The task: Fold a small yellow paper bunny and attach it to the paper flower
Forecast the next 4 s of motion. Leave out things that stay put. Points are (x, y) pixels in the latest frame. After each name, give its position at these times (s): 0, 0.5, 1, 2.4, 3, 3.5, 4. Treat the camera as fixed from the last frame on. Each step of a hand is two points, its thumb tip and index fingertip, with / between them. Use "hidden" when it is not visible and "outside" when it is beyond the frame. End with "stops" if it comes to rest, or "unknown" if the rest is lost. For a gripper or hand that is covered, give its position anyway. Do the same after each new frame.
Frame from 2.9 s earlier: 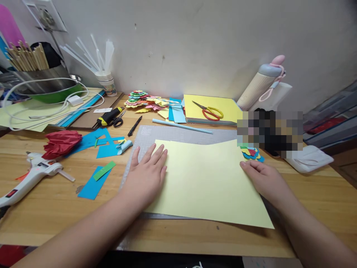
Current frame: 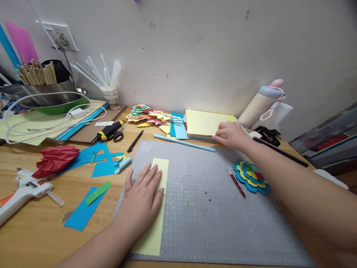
pale yellow paper strip: (158, 210) (155, 204) (154, 208) (178, 190) stops
left hand: (160, 188)/(163, 173) (151, 182)/(153, 167) (157, 198)/(144, 190) (164, 231)/(176, 218) (167, 232)/(182, 217) (166, 233)/(183, 217) (166, 238)/(186, 223)
right hand: (213, 136)/(217, 138) (198, 158)/(193, 157) (159, 178)/(163, 166) (187, 204)/(189, 206) (185, 197)/(188, 199) stops

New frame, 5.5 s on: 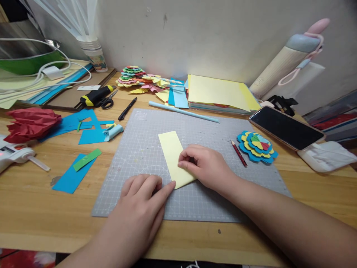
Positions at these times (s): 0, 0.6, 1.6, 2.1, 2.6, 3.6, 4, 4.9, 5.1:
left hand: (160, 199)/(176, 184) (159, 200)/(178, 189) (162, 200)/(177, 189) (161, 197)/(178, 190) (175, 177)/(178, 180) (175, 179)/(178, 181) (178, 189)/(191, 186) (157, 197)/(174, 192) (152, 196)/(170, 197)
right hand: (181, 163)/(181, 165) (181, 162)/(181, 165) (184, 211)/(176, 185) (206, 192)/(198, 189) (197, 200)/(184, 193) (211, 188)/(193, 181) (209, 189)/(191, 181) (209, 188)/(191, 182) (207, 188)/(191, 183)

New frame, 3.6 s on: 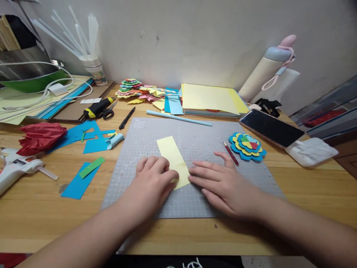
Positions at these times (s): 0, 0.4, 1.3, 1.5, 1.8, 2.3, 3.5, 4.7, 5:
pale yellow paper strip: (173, 160) (173, 158) (174, 162) (173, 163) (176, 162) (183, 167) (176, 198) (179, 199) (179, 190)
left hand: (174, 181)/(177, 182) (177, 190)/(188, 186) (158, 198)/(173, 193) (153, 197)/(169, 197) (168, 167)/(171, 163) (179, 170)/(179, 178) (178, 182)/(175, 179) (177, 175)/(176, 181) (173, 168)/(171, 174)
right hand: (206, 186)/(190, 181) (205, 188)/(188, 182) (204, 187)/(188, 182) (202, 186)/(188, 183) (181, 178)/(182, 161) (193, 156)/(184, 160) (184, 178)/(181, 180) (195, 174)/(195, 184) (193, 166)/(190, 165)

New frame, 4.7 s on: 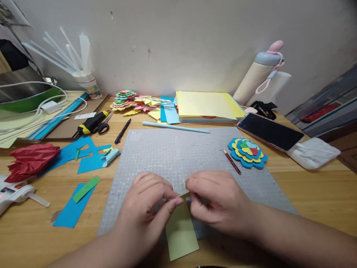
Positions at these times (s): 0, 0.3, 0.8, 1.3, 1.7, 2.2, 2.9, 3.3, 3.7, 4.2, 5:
pale yellow paper strip: (181, 225) (180, 214) (179, 230) (179, 229) (186, 214) (173, 227) (175, 216) (173, 210) (159, 211) (171, 188) (173, 189)
left hand: (177, 196)/(177, 204) (172, 188)/(170, 196) (171, 196)/(174, 203) (164, 194)/(167, 204) (152, 180)/(155, 184) (173, 189)/(172, 198) (164, 177)/(161, 187) (173, 188)/(171, 195) (167, 190)/(161, 195) (163, 192)/(169, 191) (162, 189)/(174, 175)
right hand: (196, 193)/(197, 204) (194, 184)/(191, 184) (180, 201)/(182, 211) (182, 195)/(182, 204) (189, 180)/(192, 190) (189, 189)/(189, 196) (189, 179)/(186, 167) (184, 174)/(184, 168) (190, 168)/(193, 182) (190, 167)/(198, 179) (191, 167)/(195, 177)

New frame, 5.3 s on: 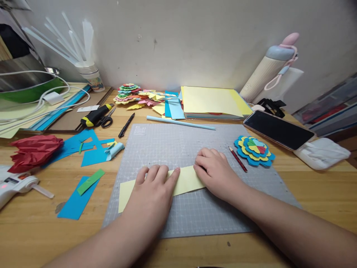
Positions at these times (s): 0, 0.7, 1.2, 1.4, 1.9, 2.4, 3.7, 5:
pale yellow paper strip: (177, 185) (170, 186) (164, 184) (163, 184) (175, 188) (195, 133) (174, 110) (174, 110)
small yellow paper square: hidden (194, 179) (198, 170) (197, 173) (202, 178) (208, 185) (208, 185) (177, 184)
left hand: (166, 184)/(178, 171) (168, 184)/(179, 170) (165, 190)/(156, 177) (165, 193)/(157, 181) (171, 189)/(168, 181) (149, 154)/(148, 160) (162, 170)/(163, 175) (173, 174)/(166, 192)
right hand: (196, 164)/(199, 173) (199, 165)/(201, 173) (202, 158)/(206, 165) (200, 161)/(204, 168) (189, 183)/(189, 188) (211, 138)/(213, 141) (172, 106)/(170, 110) (175, 170)/(184, 185)

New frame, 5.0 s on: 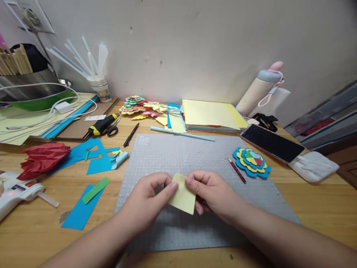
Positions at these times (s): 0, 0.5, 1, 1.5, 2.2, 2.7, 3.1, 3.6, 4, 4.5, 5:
small yellow paper square: (183, 194) (182, 183) (188, 183) (186, 185) (185, 186) (185, 186) (185, 193) (185, 194) (187, 202) (187, 194) (188, 194)
left hand: (180, 183)/(172, 201) (174, 176)/(174, 189) (182, 191)/(181, 194) (181, 188)/(171, 193) (180, 184)/(172, 192) (181, 185)/(172, 194) (184, 188)/(180, 197) (183, 189)/(180, 197) (186, 198)/(179, 206) (184, 192)/(178, 202) (185, 195)/(178, 206)
right hand: (182, 180)/(188, 195) (188, 179)/(185, 185) (188, 180)/(184, 186) (188, 191)/(179, 183) (186, 190)/(179, 192) (186, 191)/(180, 195) (183, 194)/(182, 203) (182, 194)/(182, 204) (184, 195)/(189, 198) (188, 186)/(192, 200) (187, 191)/(192, 192)

